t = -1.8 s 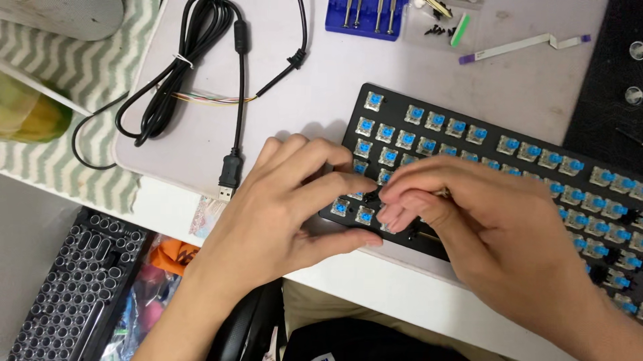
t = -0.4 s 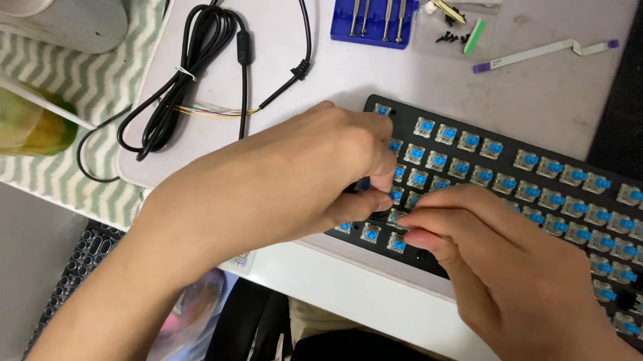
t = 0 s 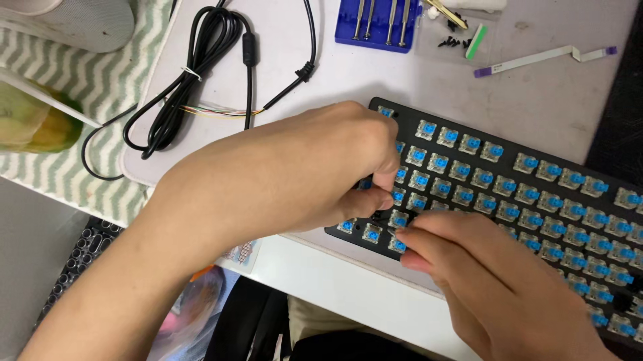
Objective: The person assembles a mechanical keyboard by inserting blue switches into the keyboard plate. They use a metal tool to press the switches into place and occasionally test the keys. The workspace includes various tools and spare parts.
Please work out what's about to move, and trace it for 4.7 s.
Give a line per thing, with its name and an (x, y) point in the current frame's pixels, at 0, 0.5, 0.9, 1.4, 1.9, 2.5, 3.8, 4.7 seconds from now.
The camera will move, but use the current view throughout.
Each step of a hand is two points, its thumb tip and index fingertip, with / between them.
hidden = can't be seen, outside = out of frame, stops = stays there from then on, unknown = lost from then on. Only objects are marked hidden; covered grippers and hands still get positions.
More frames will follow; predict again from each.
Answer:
thin metal precision screwdriver: (396, 228) (403, 231) (427, 202) (398, 229) (394, 230) (400, 227) (406, 226) (408, 222)
left hand: (379, 202)/(361, 207) (376, 202)/(346, 214) (370, 204)/(348, 209) (379, 207)/(361, 213) (375, 206)/(358, 214) (380, 204)/(360, 213) (381, 201)/(354, 208) (387, 206)/(358, 217)
right hand: (416, 274)/(402, 239) (419, 248)/(412, 232) (412, 208)/(415, 218) (410, 241)/(403, 229) (405, 245)/(401, 235) (414, 235)/(410, 230) (422, 230)/(415, 233) (425, 227)/(415, 225)

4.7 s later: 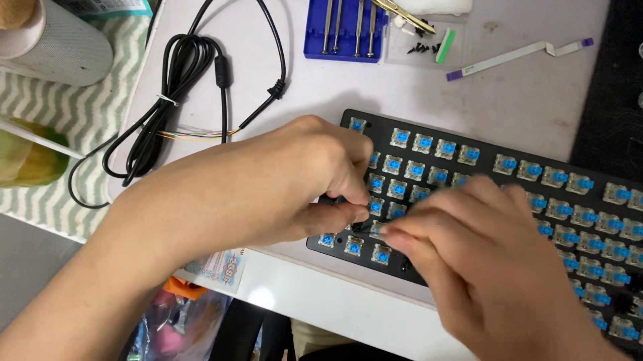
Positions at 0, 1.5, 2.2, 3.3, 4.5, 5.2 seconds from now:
thin metal precision screwdriver: (384, 236) (374, 243) (375, 242) (373, 247) (373, 250) (377, 243)
left hand: (360, 222)/(331, 235) (350, 218)/(329, 234) (363, 223)/(333, 234) (352, 220)/(333, 233) (368, 222)/(338, 240) (363, 223)/(353, 236)
right hand: (399, 241)/(393, 239) (378, 256)/(380, 248) (383, 252)/(380, 243) (387, 255)/(382, 249) (385, 264)/(381, 251) (386, 262)/(387, 237)

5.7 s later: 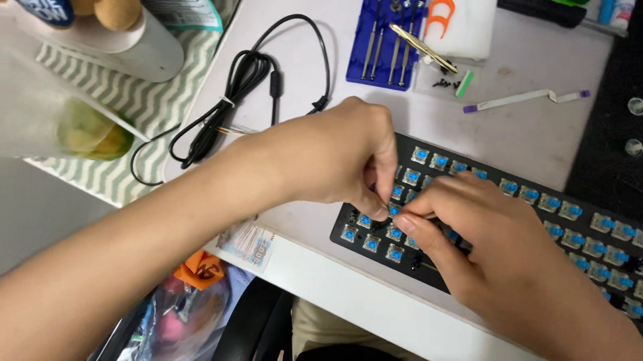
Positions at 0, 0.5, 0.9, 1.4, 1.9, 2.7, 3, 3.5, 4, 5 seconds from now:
thin metal precision screwdriver: (418, 215) (424, 214) (389, 216) (387, 227) (386, 223) (388, 215) (400, 211) (389, 226) (393, 220) (446, 209)
left hand: (381, 219)/(382, 208) (380, 224)/(378, 210) (384, 223)/(350, 185) (349, 201)/(342, 200) (331, 257)/(340, 212) (345, 259)/(351, 210) (346, 256)/(351, 211) (352, 259)/(361, 211) (354, 264)/(363, 220) (359, 262)/(368, 221)
right hand: (403, 219)/(408, 243) (445, 224)/(454, 235) (391, 225)/(381, 213) (376, 229)/(373, 223) (382, 220)/(410, 249) (374, 222)/(427, 251) (380, 220)/(399, 249) (386, 224)/(382, 229) (381, 222)/(418, 248) (428, 212)/(395, 201)

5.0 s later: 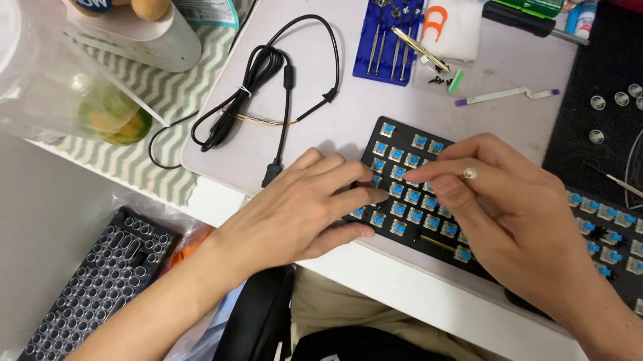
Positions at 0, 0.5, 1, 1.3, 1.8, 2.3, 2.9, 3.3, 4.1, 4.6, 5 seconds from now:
thin metal precision screwdriver: (452, 178) (410, 222) (397, 209) (397, 213) (381, 207) (345, 205) hidden hidden (371, 197) stops
gold tweezers: (421, 49) (421, 49) (421, 49) (421, 49) (421, 49) (421, 49) (421, 49) (421, 49) (417, 39) (481, 30) (479, 42)
left hand: (374, 230)/(380, 195) (367, 240)/(369, 208) (362, 239)/(367, 205) (362, 242)/(369, 207) (362, 244)/(356, 212) (368, 236)/(349, 212) (359, 211)/(333, 209) (373, 205)/(345, 208) (369, 201)/(392, 192) stops
right hand: (437, 180)/(407, 174) (389, 227)/(371, 219) (387, 216)/(374, 210) (387, 217)/(372, 215) (383, 202)/(365, 202) (366, 202)/(373, 215) (350, 202)/(371, 210) (362, 200)/(383, 212) (409, 42)/(414, 34) (471, 34)/(478, 41) (409, 29)/(431, 27)

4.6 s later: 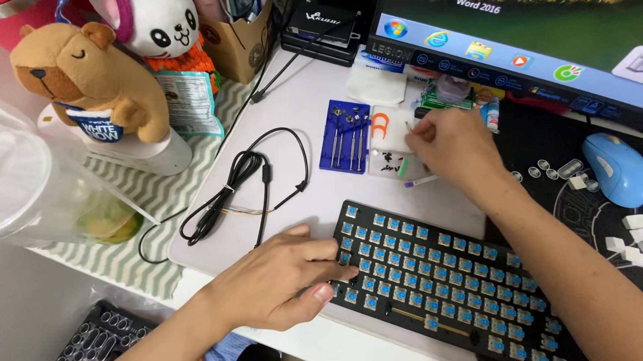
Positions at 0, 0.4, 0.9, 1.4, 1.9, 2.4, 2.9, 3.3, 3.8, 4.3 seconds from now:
silver precision screwdriver with round cap: (353, 148) (353, 148) (351, 153) (414, 182) (407, 264) (381, 275) (380, 286) (375, 264) (386, 286) (375, 281)
gold tweezers: (414, 132) (413, 141) (413, 153) stops
left hand: (331, 288)/(354, 275) (335, 288)/(355, 276) (333, 290)/(353, 278) (336, 289)/(356, 276) (333, 299)/(359, 277) (330, 296)/(360, 275) (333, 297)/(352, 278) (338, 298)/(345, 276) (340, 300)/(341, 281) (342, 302)/(334, 283)
right hand: (407, 135)/(415, 139) (359, 134)/(375, 133) (367, 132)/(362, 144) (392, 198)/(389, 197) (390, 277)/(382, 282) (370, 283)/(366, 283) (376, 289)/(370, 297) (378, 283)/(362, 287) (370, 294)/(361, 298) (368, 289)/(361, 286)

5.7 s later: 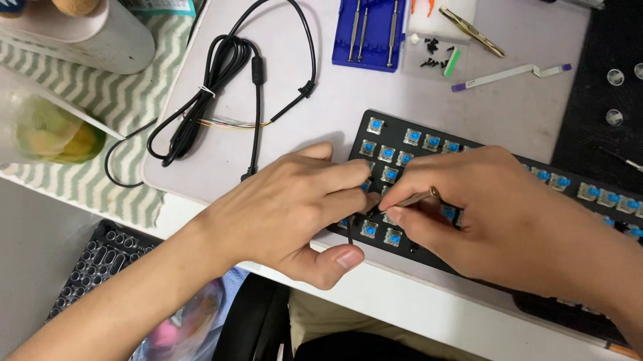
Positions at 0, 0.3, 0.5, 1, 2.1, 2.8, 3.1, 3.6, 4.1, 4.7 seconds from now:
thin metal precision screwdriver: (351, 229) (351, 231) (352, 231) (354, 240) (360, 248) (360, 248) (364, 248) stops
silver precision screwdriver with round cap: (408, 201) (411, 232) (421, 237) (422, 253) (428, 224) (428, 232) (413, 245) (416, 233) (419, 222) (425, 214)
left hand: (361, 249)/(353, 213) (363, 252)/(349, 214) (367, 256)/(352, 214) (373, 265)/(348, 221) (380, 276)/(351, 222) (379, 280)/(352, 222) stops
right hand: (393, 218)/(389, 226) (399, 236)/(387, 236) (401, 237)/(387, 230) (397, 236)/(392, 230) (397, 229)/(390, 229) (417, 224)/(399, 232) (405, 238)/(408, 244) (408, 240)/(402, 234) (408, 230)/(416, 247) (405, 217)/(469, 249)

